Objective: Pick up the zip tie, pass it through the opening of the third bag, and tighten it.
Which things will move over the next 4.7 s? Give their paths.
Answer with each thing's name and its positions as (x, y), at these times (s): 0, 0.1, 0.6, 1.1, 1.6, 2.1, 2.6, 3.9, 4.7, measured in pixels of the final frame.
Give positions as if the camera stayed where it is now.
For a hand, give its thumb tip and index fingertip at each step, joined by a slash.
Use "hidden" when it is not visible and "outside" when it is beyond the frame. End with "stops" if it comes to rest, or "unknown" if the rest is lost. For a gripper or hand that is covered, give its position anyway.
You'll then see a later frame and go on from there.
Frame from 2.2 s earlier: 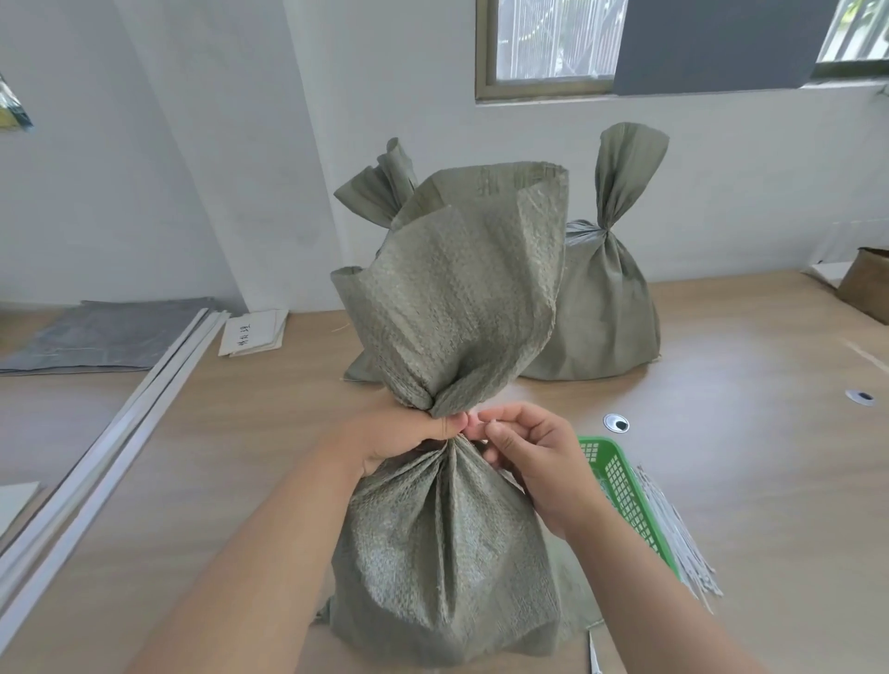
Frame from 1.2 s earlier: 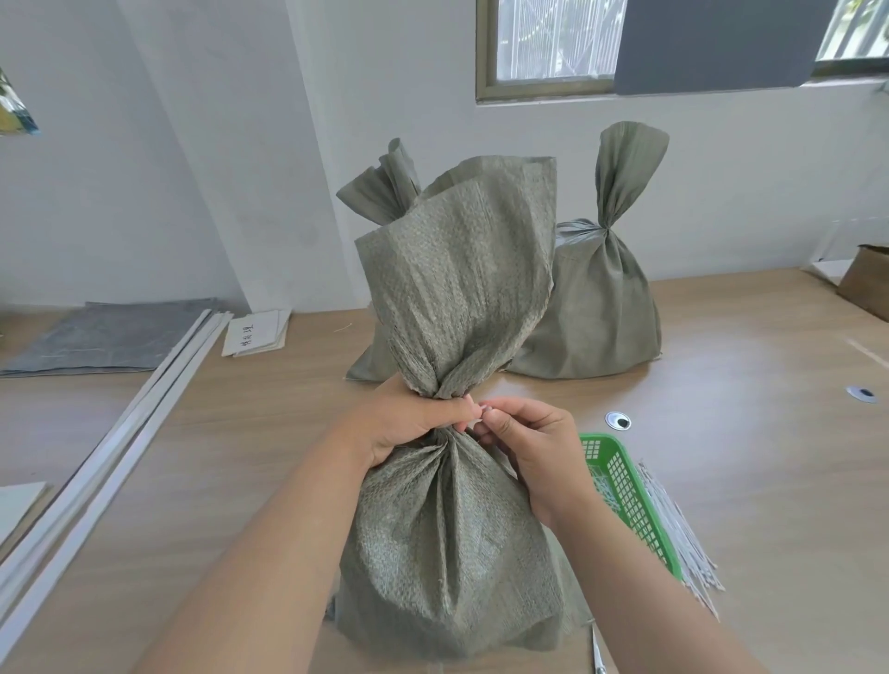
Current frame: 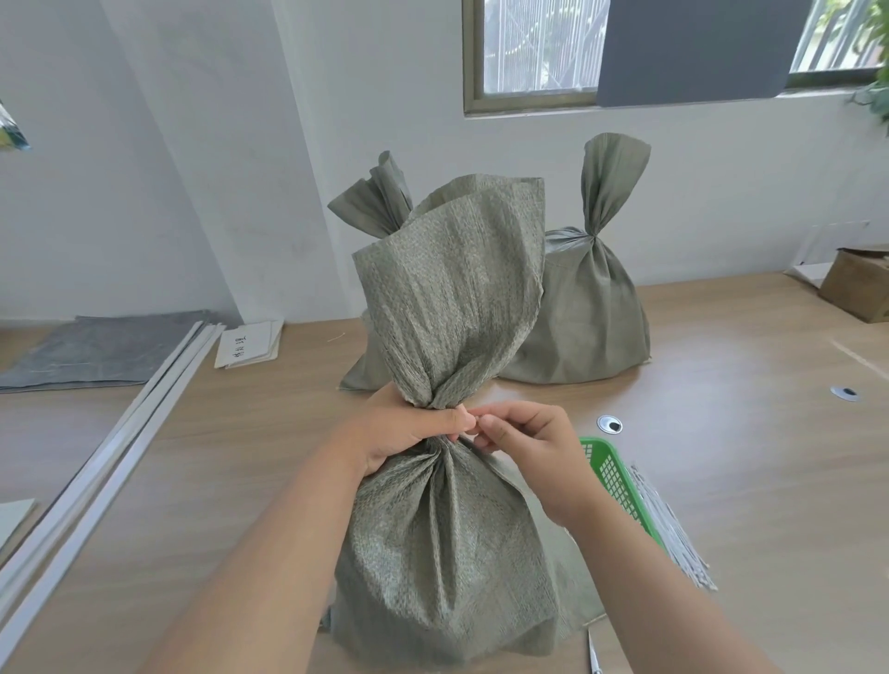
white zip tie: (469, 421) (473, 421) (478, 426) (479, 433) (479, 436) (475, 437) (458, 436) (493, 418) (490, 409)
left hand: (474, 423)/(466, 425) (474, 425)/(467, 420) (479, 430)/(473, 425) (472, 439)/(472, 434) (458, 444)/(460, 441) (462, 440)/(448, 435) (458, 438)/(452, 421) (462, 428)/(461, 410) (466, 418)/(462, 401)
right hand: (480, 422)/(464, 417) (483, 419)/(469, 418) (482, 425)/(479, 438) (481, 430)/(477, 442) (503, 440)/(501, 452) (500, 430)/(488, 437) (457, 427)/(456, 431) (499, 456)/(523, 402) (539, 654)/(569, 602)

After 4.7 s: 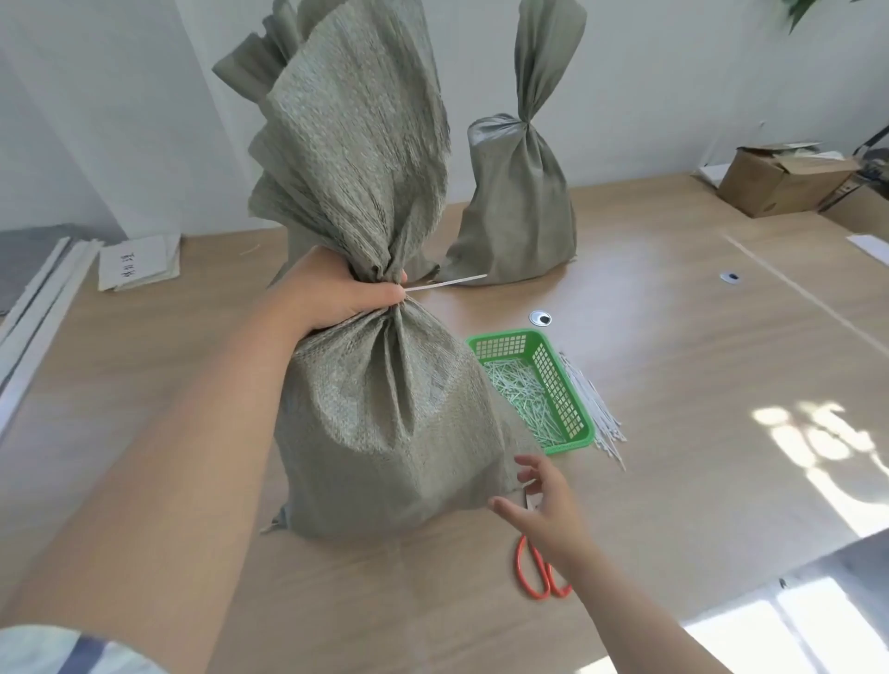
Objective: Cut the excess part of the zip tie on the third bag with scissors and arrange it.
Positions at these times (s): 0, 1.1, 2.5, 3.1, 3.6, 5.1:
white zip tie: (435, 285) (438, 289) (432, 285) (430, 282) (401, 295) (392, 281)
red-handled scissors: (535, 556) (551, 542) (454, 366) (434, 356) (427, 361) (544, 516)
left hand: (411, 293)/(404, 281) (408, 299)/(406, 285) (405, 291)/(406, 276) (398, 292)/(401, 278) (400, 294)/(405, 278) (396, 277)/(397, 262)
right hand: (488, 504)/(512, 461) (547, 550)/(558, 539) (416, 347)/(431, 368) (401, 332)/(412, 352) (400, 337)/(411, 356) (539, 532)/(550, 517)

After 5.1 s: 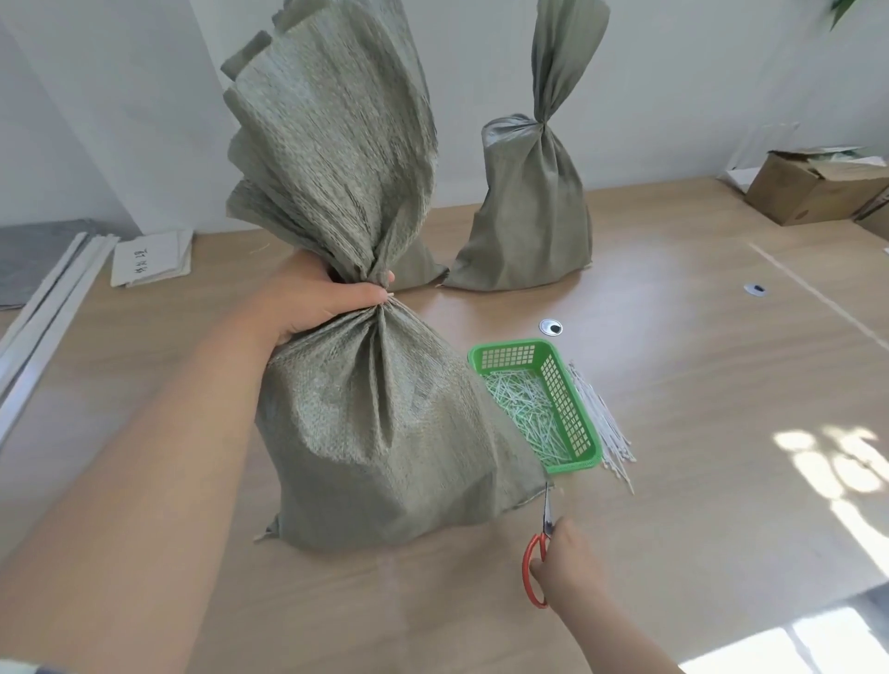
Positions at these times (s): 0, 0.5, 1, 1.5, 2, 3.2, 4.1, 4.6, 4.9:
gray-green woven sack: (372, 354) (372, 352) (374, 352) (376, 365) (368, 367) (344, 363) (734, 220) (883, 189) outside
white zip tie: (388, 296) (388, 295) (388, 299) (393, 311) (383, 305) (368, 263) (765, 66) outside outside
left hand: (391, 292)/(393, 276) (389, 291)/(391, 273) (390, 298)/(393, 280) (398, 315)/(396, 294) (362, 311)/(350, 277) (296, 439)/(213, 351) (702, 285)/(544, 213) (836, 243)/(730, 191) outside/(812, 171)
right hand: (539, 558)/(550, 542) (532, 566)/(543, 560) (525, 578)/(543, 563) (520, 461)/(531, 445) (431, 411)/(446, 350) (421, 392)/(414, 364) (876, 213)/(812, 205) outside outside

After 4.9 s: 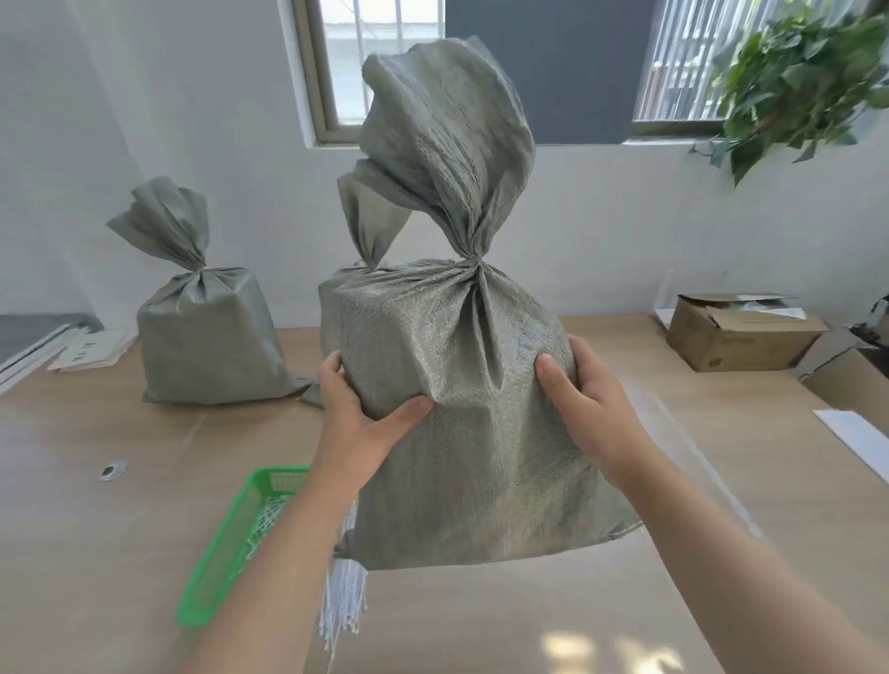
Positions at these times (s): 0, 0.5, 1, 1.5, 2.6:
gray-green woven sack: (465, 359) (576, 317) (608, 284) (575, 271) (565, 285)
white zip tie: (474, 263) (584, 242) (609, 233) (576, 232) (569, 248)
left hand: (435, 401)/(357, 348) (549, 353)/(480, 312) (589, 310)/(535, 274) (561, 294)/(519, 269) (553, 313)/(499, 281)
right hand: (542, 356)/(533, 344) (642, 318)/(628, 313) (655, 287)/(645, 286) (610, 275)/(605, 272) (602, 290)/(606, 275)

